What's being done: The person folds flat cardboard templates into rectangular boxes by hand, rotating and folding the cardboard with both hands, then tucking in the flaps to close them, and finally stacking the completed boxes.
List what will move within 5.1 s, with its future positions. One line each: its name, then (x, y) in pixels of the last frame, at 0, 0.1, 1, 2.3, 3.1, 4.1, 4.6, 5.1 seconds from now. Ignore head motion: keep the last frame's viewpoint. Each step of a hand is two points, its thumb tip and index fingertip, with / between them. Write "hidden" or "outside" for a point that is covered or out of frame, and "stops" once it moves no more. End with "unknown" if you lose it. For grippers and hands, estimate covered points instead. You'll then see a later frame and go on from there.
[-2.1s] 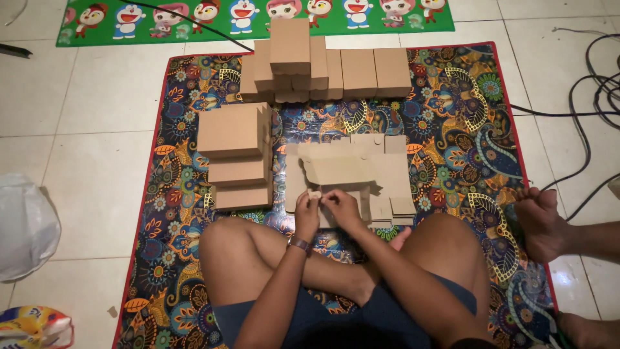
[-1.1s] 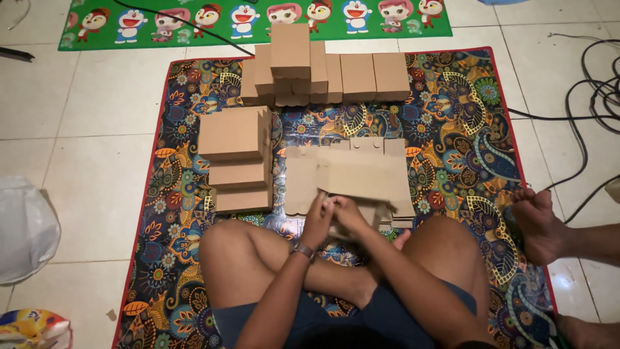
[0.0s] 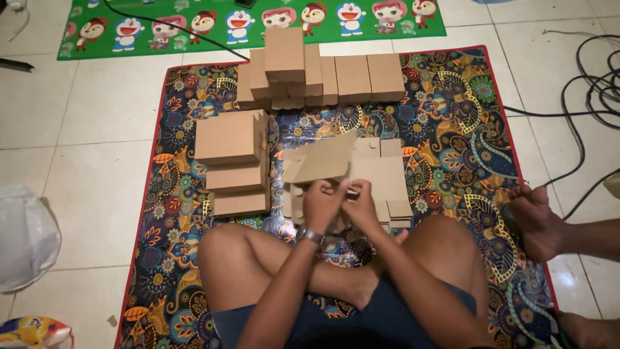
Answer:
brown cardboard box: (320, 182) (316, 178) (320, 186) (332, 193) (348, 201) (352, 201) (357, 205) (336, 202)
left hand: (349, 183)/(331, 188) (353, 183)/(333, 179) (333, 201)/(333, 190) (302, 183)/(301, 178) (331, 191)/(333, 190) (334, 188)/(335, 186) (337, 189)/(327, 183) (316, 179)/(308, 173)
right hand: (335, 196)/(356, 181) (333, 202)/(353, 185) (338, 198)/(342, 201) (348, 182)/(365, 172) (354, 184)/(353, 187) (341, 190)/(338, 188) (339, 192)/(339, 192) (356, 182)/(369, 179)

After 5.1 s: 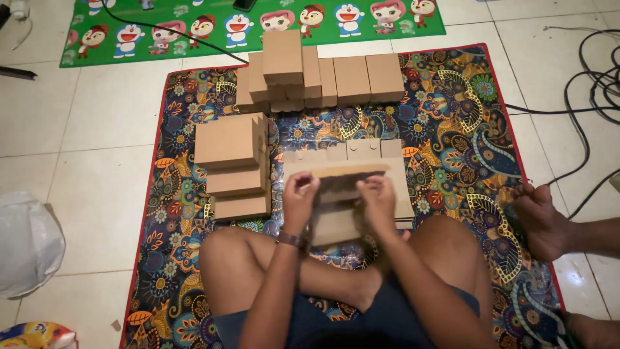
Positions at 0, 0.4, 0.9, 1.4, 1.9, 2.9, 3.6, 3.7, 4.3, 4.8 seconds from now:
brown cardboard box: (339, 202) (335, 189) (327, 190) (323, 186) (326, 187) (335, 190) (334, 193) (333, 193) (345, 180) (439, 77)
left hand: (318, 179)/(310, 173) (312, 174)/(297, 172) (336, 190)/(330, 189) (344, 196)/(341, 184) (355, 203)/(342, 189) (307, 200)/(314, 182) (309, 202)/(312, 194) (311, 200)/(304, 189) (323, 190)/(317, 172) (319, 179)/(316, 170)
right hand: (359, 181)/(372, 178) (371, 177)/(368, 173) (352, 186)/(353, 185) (344, 191)/(345, 186) (342, 195)/(352, 174) (368, 192)/(358, 177) (358, 207)/(354, 197) (358, 199)/(360, 183) (369, 193)/(379, 165) (453, 90)/(465, 95)

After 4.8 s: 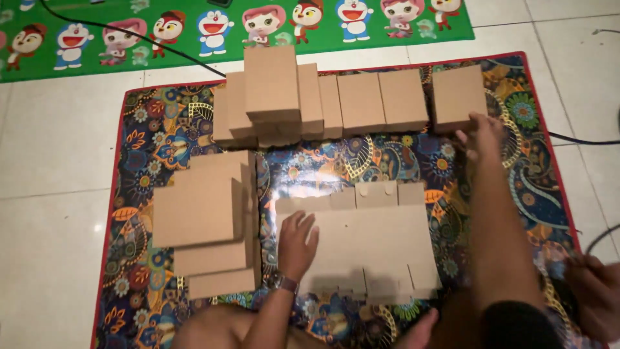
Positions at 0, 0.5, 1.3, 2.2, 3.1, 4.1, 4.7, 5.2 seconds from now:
brown cardboard box: (459, 97) (437, 88) stops
flat cardboard box template: (356, 242) (356, 242) (356, 242) (344, 227) (355, 222) (430, 194) (351, 209) (330, 208)
left hand: (317, 228)/(314, 216) (316, 219)/(314, 208) (315, 227)/(281, 204) (304, 236)/(282, 216) (344, 262)/(350, 249) (301, 244)/(301, 235) (311, 248)/(305, 235) (302, 243)/(301, 223)
right hand: (473, 109)/(485, 114) (456, 108)/(460, 103) (413, 222)/(423, 214) (416, 226)/(421, 230) (438, 234)/(424, 208) (452, 262)/(445, 240) (353, 271)/(346, 250) (379, 249)/(384, 233)

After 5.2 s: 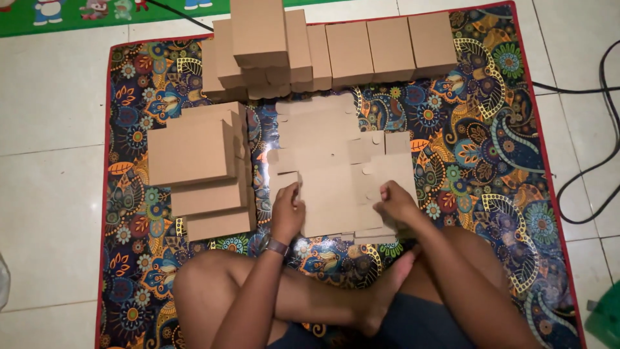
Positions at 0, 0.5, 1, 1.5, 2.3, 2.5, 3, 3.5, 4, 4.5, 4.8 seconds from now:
flat cardboard box template: (327, 167) (325, 165) (327, 167) (328, 168) (330, 162) (329, 162) (331, 164) (336, 179) (334, 179) (342, 215) (341, 212)
left hand: (300, 203)/(298, 184) (316, 219)/(320, 194) (340, 217)/(336, 193) (340, 217)/(336, 192) (318, 216)/(317, 177) (319, 217)/(308, 171) (314, 236)/(314, 217) (307, 186)/(286, 174) (332, 203)/(320, 184) (322, 216)/(317, 212) (309, 187)/(297, 173)
right hand: (375, 210)/(380, 195) (357, 219)/(344, 193) (359, 189)/(350, 172) (364, 234)/(364, 231) (324, 222)/(324, 197) (326, 223)/(324, 198) (326, 224)/(326, 199) (374, 186)/(383, 171) (360, 212)/(353, 188) (367, 214)/(362, 210) (381, 190)/(383, 173)

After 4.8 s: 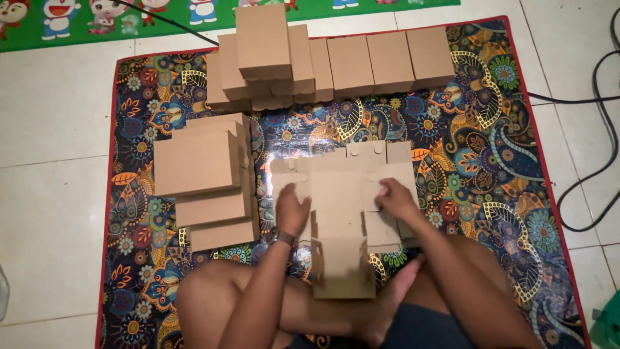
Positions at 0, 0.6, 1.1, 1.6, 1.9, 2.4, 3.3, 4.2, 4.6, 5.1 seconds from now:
flat cardboard box template: (340, 223) (340, 226) (347, 225) (346, 222) (348, 208) (347, 214) (347, 215) (332, 221) (341, 216) (346, 216)
left hand: (308, 199)/(295, 185) (318, 205)/(319, 188) (315, 188)/(294, 172) (322, 193)/(316, 174) (312, 181)/(304, 151) (310, 171)/(321, 164) (319, 170)/(316, 164) (364, 220)/(333, 189) (371, 242)/(358, 230) (349, 222)/(345, 199)
right hand: (378, 200)/(380, 183) (361, 199)/(350, 184) (366, 184)/(361, 171) (356, 191)/(356, 171) (386, 174)/(385, 153) (382, 166)/(372, 162) (384, 165)/(376, 166) (368, 206)/(364, 188) (357, 209)/(348, 188) (338, 197)/(336, 181)

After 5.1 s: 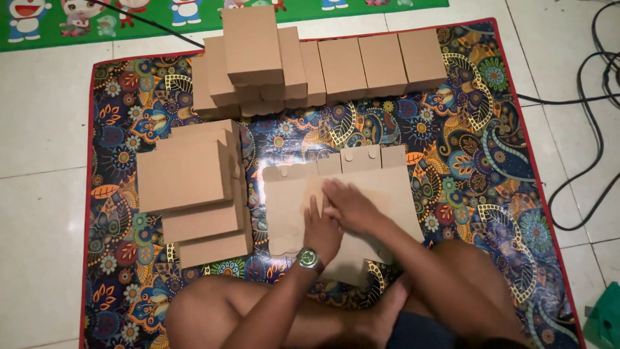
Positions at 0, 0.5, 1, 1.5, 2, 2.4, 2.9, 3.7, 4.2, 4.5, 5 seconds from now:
flat cardboard box template: (339, 225) (340, 227) (341, 209) (343, 207) (344, 215) (343, 213) (344, 215) (339, 183) (337, 179) (334, 177) (328, 171)
left hand: (341, 230)/(337, 207) (342, 229)/(336, 203) (357, 249)/(351, 227) (360, 241)/(348, 243) (370, 237)/(356, 220) (363, 237)/(352, 220) (369, 249)/(355, 234) (343, 242)/(341, 230) (345, 227)/(334, 201) (337, 228)/(334, 201) (344, 222)/(343, 221)
right hand: (330, 207)/(327, 189) (369, 230)/(373, 198) (365, 196)/(359, 185) (369, 235)/(361, 219) (318, 207)/(321, 189) (340, 197)/(348, 188) (372, 244)/(363, 213) (362, 241)/(363, 231) (338, 229)/(348, 186) (366, 223)/(376, 176) (352, 224)/(350, 188)

